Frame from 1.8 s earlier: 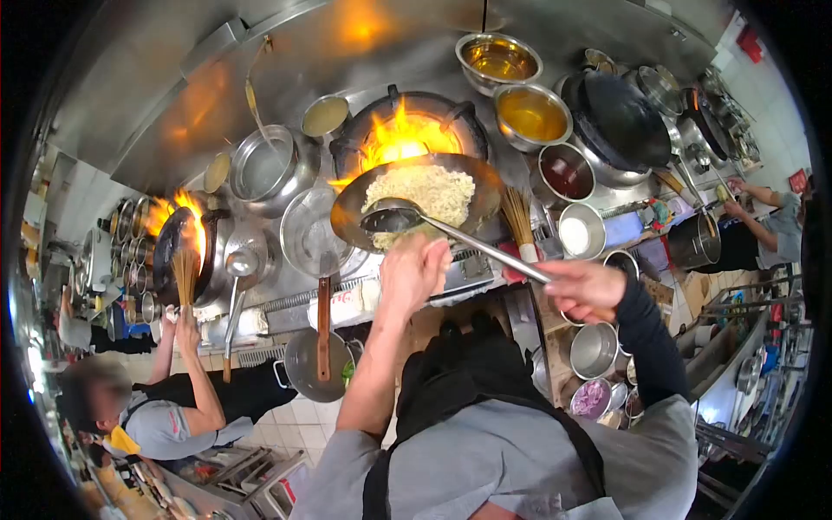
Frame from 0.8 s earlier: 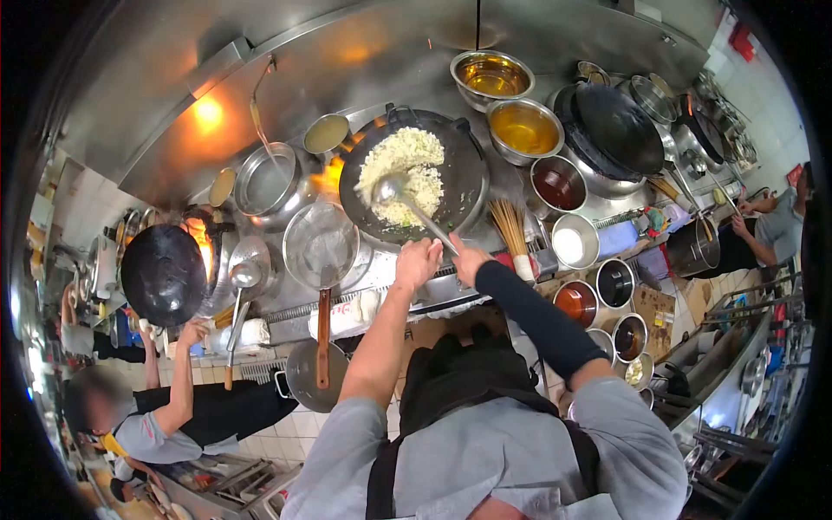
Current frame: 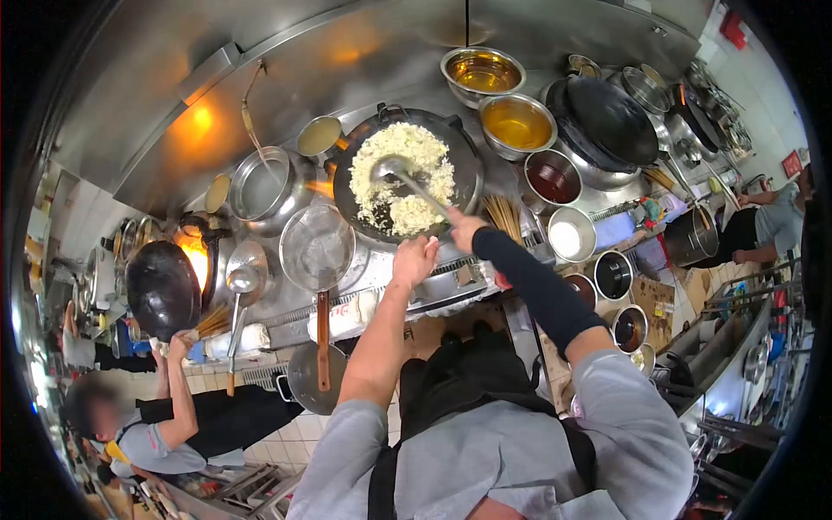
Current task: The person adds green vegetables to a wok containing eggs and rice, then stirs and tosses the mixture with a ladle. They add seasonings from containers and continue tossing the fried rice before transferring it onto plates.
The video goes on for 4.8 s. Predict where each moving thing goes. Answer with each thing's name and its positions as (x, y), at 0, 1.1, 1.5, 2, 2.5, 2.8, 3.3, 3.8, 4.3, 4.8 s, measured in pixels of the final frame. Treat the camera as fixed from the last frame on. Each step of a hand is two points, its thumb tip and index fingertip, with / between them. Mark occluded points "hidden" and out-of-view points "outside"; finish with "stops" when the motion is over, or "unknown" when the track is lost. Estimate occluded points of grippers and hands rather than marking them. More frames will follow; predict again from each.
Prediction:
black wok: (406, 177) (403, 175) (404, 175) (405, 175) (411, 171) (409, 171) (405, 177) (408, 207) (402, 176) (404, 176)
steel ladle with wooden grip: (419, 191) (444, 189) (435, 212) (424, 192) (505, 201) (428, 215) (424, 229) (442, 204) (453, 188) (427, 185)
pink cloth: (430, 246) (430, 248) (430, 246) (429, 245) (419, 249) (431, 244) (431, 252) (447, 291) (429, 245) (430, 246)
left hand: (436, 244)/(427, 251) (434, 246)/(424, 251) (436, 244)/(425, 250) (429, 254)/(423, 245) (386, 294)/(372, 290) (435, 241)/(425, 244) (437, 250)/(426, 258) (452, 296)/(443, 297) (432, 243)/(423, 252) (434, 242)/(424, 252)
right hand: (455, 235)/(453, 218) (492, 269)/(484, 261) (465, 258)/(461, 258) (454, 241)/(454, 225) (570, 233)/(556, 211) (475, 253)/(468, 231) (474, 268)/(470, 246) (491, 260)/(491, 240) (482, 236)/(485, 215) (460, 230)/(460, 210)

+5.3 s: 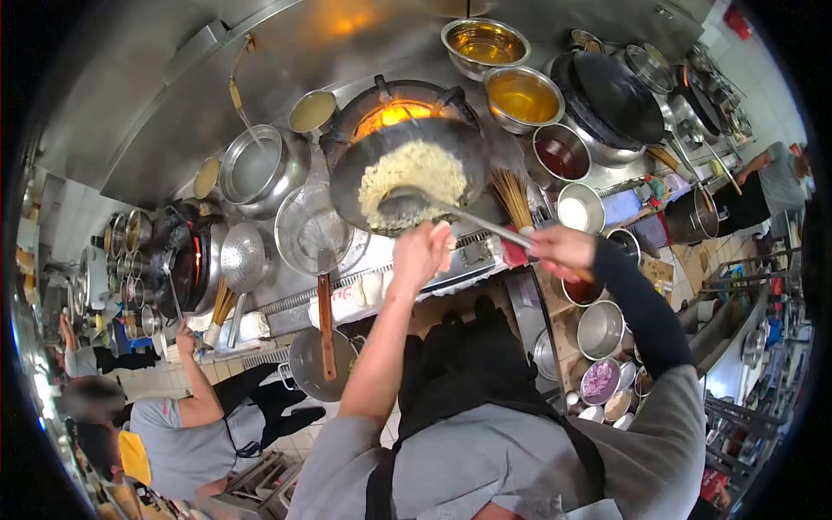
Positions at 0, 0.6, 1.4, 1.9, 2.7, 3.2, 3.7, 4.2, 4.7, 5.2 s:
black wok: (410, 177) (401, 150) (408, 150) (408, 150) (408, 150) (408, 150) (408, 150) (411, 182) (414, 201) (404, 195)
steel ladle with wooden grip: (465, 216) (469, 151) (455, 197) (455, 197) (455, 197) (447, 194) (439, 195) (445, 213) (459, 214) (464, 224)
pink cloth: (443, 246) (436, 224) (428, 233) (458, 286) (447, 259) (452, 267) stops
rolled white cloth: (372, 287) (372, 287) (372, 287) (372, 287) (371, 284) (372, 283) (411, 240) (412, 254) (420, 281) (399, 266)
egg fried rice: (412, 179) (393, 161) (401, 153) (401, 153) (401, 153) (401, 153) (407, 143) (412, 171) (405, 165) (398, 171)
left hand: (447, 231)/(439, 243) (442, 230)/(431, 227) (406, 220)/(411, 232) (432, 273)/(431, 276) (384, 294)/(353, 279) (375, 284)/(376, 269) (390, 218)/(414, 226) (420, 236)/(423, 236) (434, 270)/(439, 268) (415, 255)/(416, 255)
right hand: (531, 248)/(528, 258) (545, 169)/(543, 158) (514, 255)/(509, 243) (475, 266)/(449, 278) (447, 284)/(435, 263) (489, 249)/(490, 224) (485, 236)/(480, 212) (508, 278)/(496, 266) (515, 268)/(504, 245) (524, 275)/(513, 252)

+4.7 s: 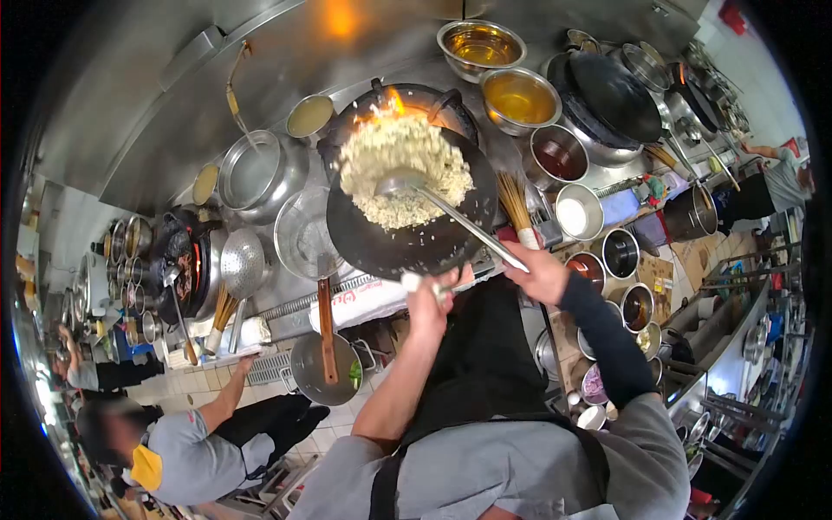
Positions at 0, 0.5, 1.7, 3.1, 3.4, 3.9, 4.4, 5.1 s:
black wok: (412, 205) (403, 199) (431, 211) (528, 517) (510, 511) (464, 488) (482, 500) (493, 509)
steel ladle with wooden grip: (458, 217) (463, 228) (474, 253) outside outside outside outside outside
rolled white cloth: (420, 285) (372, 275) (435, 292) outside outside outside outside outside
egg fried rice: (403, 169) (396, 175) (435, 212) outside (509, 502) (463, 474) (471, 513) (522, 495)
left hand: (433, 274)/(439, 271) (414, 259)/(415, 259) (418, 295)/(421, 299) (465, 504)/(463, 504) (445, 507)/(441, 507) (393, 488)/(389, 490) (405, 490)/(407, 490) (413, 502)/(414, 499)
right hand: (514, 270)/(503, 247) (524, 277)/(512, 254) (492, 271)/(481, 281) outside outside outside outside outside

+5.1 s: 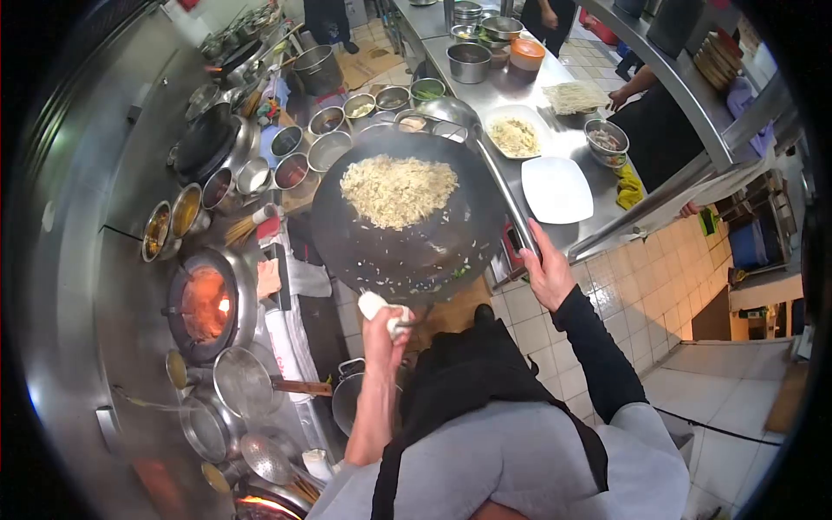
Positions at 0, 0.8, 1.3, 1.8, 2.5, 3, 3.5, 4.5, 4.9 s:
black wok: (408, 217) (462, 243) (467, 236) (429, 252) (405, 164) (422, 123) (460, 75) (487, 45) (510, 64)
steel ladle with wooden grip: (498, 179) (519, 281) (577, 225) (533, 237) (473, 148) (505, 167) (541, 151) (517, 58) (504, 79)
rolled white cloth: (381, 311) (411, 318) (403, 310) (379, 335) (379, 244) (377, 189) (397, 108) (423, 64) (439, 69)
egg fried rice: (398, 190) (465, 231) (474, 230) (441, 249) (408, 145) (423, 118) (465, 79) (500, 57) (526, 82)
left hand: (396, 309)/(399, 309) (424, 322)/(429, 325) (415, 314)/(422, 321) (390, 332)/(398, 335) (394, 243)/(398, 246) (391, 191)/(393, 193) (407, 115)/(409, 118) (433, 69)/(432, 71) (445, 74)/(447, 80)
right hand: (527, 251)/(532, 220) (539, 304)/(524, 305) (567, 264)/(569, 258) (543, 310)/(547, 290) (490, 192)/(497, 173) (538, 202)/(532, 178) (562, 195)/(564, 172) (500, 89)/(515, 84) (504, 130)/(518, 109)

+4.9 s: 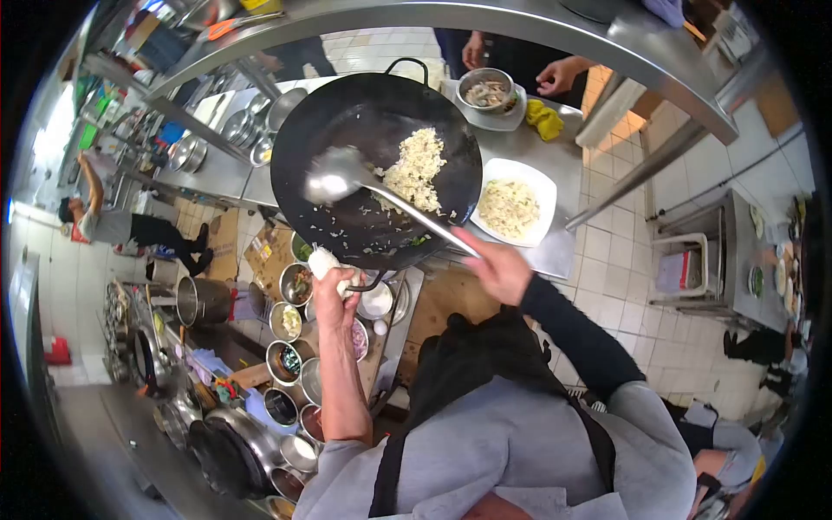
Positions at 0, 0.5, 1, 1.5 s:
black wok: (376, 172) (413, 169) (429, 161) (439, 158)
steel ladle with wooden grip: (400, 205) (513, 180) (518, 174) (526, 171)
rolled white cloth: (330, 269) (345, 256) (363, 250) (375, 248)
egg fried rice: (413, 172) (441, 190) (476, 182) (495, 176)
left hand: (343, 268)/(350, 267) (356, 260)/(364, 262) (380, 256)/(375, 248) (394, 255)/(389, 247)
right hand: (470, 263)/(457, 227) (566, 237)/(556, 208) (554, 236)/(552, 206) (556, 236)/(559, 206)

